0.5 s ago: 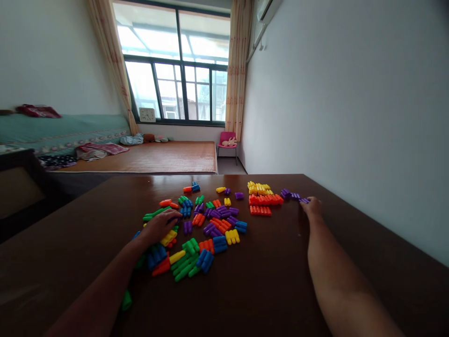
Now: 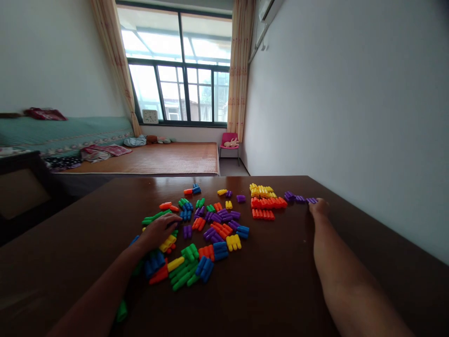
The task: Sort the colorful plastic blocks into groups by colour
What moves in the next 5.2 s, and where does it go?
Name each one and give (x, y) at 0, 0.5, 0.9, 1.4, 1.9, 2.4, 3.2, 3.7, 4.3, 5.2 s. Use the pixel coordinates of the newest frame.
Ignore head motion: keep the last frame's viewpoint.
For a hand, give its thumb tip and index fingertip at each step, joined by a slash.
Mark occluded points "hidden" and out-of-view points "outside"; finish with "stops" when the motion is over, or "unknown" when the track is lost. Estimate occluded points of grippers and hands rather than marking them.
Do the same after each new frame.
purple plastic block: (234, 215) (234, 215) (234, 215) (225, 213) (265, 208) (297, 204) (293, 205) stops
purple plastic block: hidden hidden hidden hidden hidden hidden (230, 218) (227, 218) (302, 193) (296, 196)
left hand: (178, 223)/(183, 221) (178, 223)/(183, 221) (171, 217)/(179, 214) (160, 209)/(168, 207) (147, 211)/(152, 206) (147, 213)/(151, 207) (150, 214)/(155, 210) (155, 214)/(159, 212) stops

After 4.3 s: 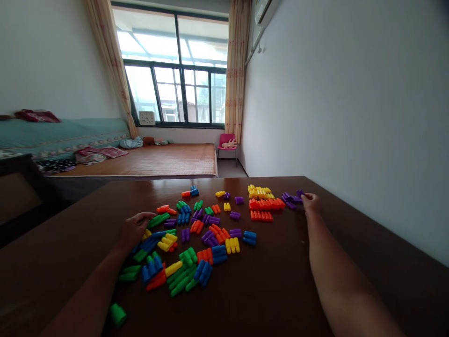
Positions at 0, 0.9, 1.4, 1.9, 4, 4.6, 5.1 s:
purple plastic block: (235, 215) (235, 215) (247, 191) hidden (313, 193) (305, 198) (306, 199)
right hand: (302, 195)/(305, 194) (253, 193)/(254, 192) (251, 195)/(253, 192) unknown

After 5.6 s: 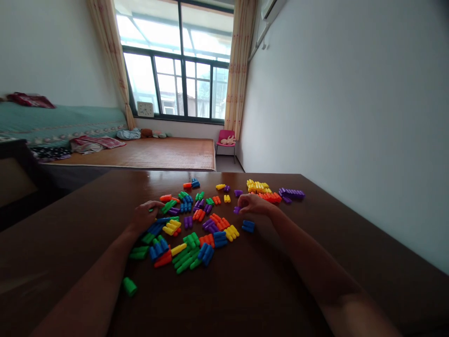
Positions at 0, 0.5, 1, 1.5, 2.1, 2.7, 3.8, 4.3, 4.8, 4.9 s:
purple plastic block: (237, 209) (296, 199) (291, 201) (291, 201) (291, 201) (291, 201) hidden hidden hidden hidden
purple plastic block: (208, 209) (208, 209) (208, 209) (217, 201) (230, 190) (291, 206) (298, 201) stops
right hand: (242, 212)/(241, 205) (297, 198)/(298, 199) (297, 186)/(296, 187) unknown

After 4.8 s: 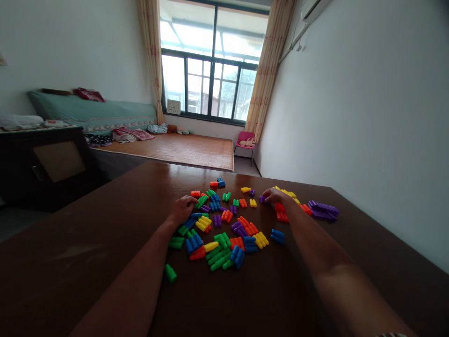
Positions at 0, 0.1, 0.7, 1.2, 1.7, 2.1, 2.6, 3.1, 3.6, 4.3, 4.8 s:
purple plastic block: (262, 199) (260, 199) (333, 227) (336, 219) (330, 213) (335, 212) (335, 212) (335, 212) hidden hidden hidden
purple plastic block: (252, 194) (252, 194) (252, 194) (252, 194) (252, 194) (252, 194) (254, 192) (264, 189) (340, 216) stops
right hand: (263, 200)/(263, 198) (263, 202)/(260, 197) (336, 223)/(331, 218) (332, 219)/(339, 221) (329, 210)/(332, 212) (335, 199)/(337, 201) (257, 194)/(249, 191) (267, 192)/(269, 190) (344, 218)/(346, 219) (317, 193)/(313, 189) (239, 211)/(229, 210)

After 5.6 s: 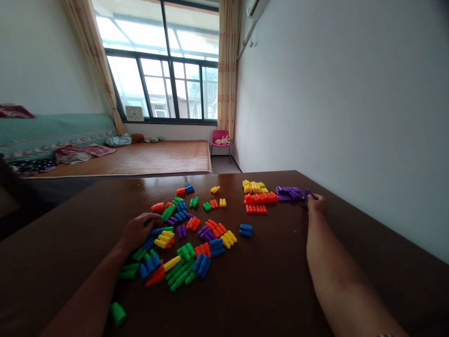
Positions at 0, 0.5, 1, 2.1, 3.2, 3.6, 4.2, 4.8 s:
green plastic block: (182, 278) (182, 278) (182, 278) (182, 278) (202, 250) (203, 253) (294, 197) (304, 212)
green plastic block: hidden hidden (179, 272) (179, 272) (179, 272) (192, 253) (188, 251) (189, 248)
left hand: (156, 220)/(161, 219) (155, 221)/(161, 218) (130, 213)/(132, 208) (172, 217)/(176, 215) (189, 253)/(194, 236) (194, 261)/(200, 244) (188, 257)/(196, 243) (189, 256)/(196, 243)
right hand: (309, 194)/(311, 194) (309, 195)/(309, 195) (240, 193)/(238, 191) (205, 250)/(195, 241) (204, 261)/(202, 242) (204, 263)/(201, 248) (285, 197)/(290, 194) (302, 214)/(307, 211)

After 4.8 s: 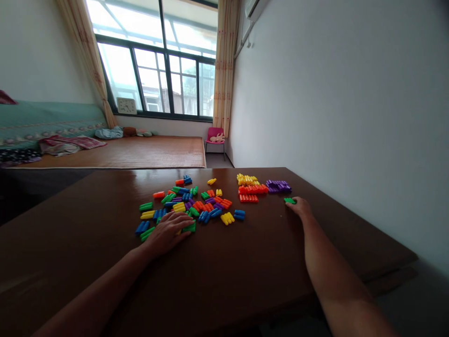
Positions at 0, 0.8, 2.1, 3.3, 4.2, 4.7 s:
green plastic block: (190, 227) (191, 224) (298, 203) stops
green plastic block: hidden hidden (187, 215) (182, 223) (199, 206) (277, 202)
left hand: (190, 233)/(196, 223) (162, 215)/(166, 211) (153, 210)/(155, 206) (149, 211)/(155, 214) (149, 207)/(151, 211) (146, 207)/(150, 208)
right hand: (287, 203)/(292, 201) (191, 235)/(190, 225) (289, 189)/(291, 185) (181, 228)/(180, 223) (203, 213)/(203, 202) (285, 204)/(278, 197)

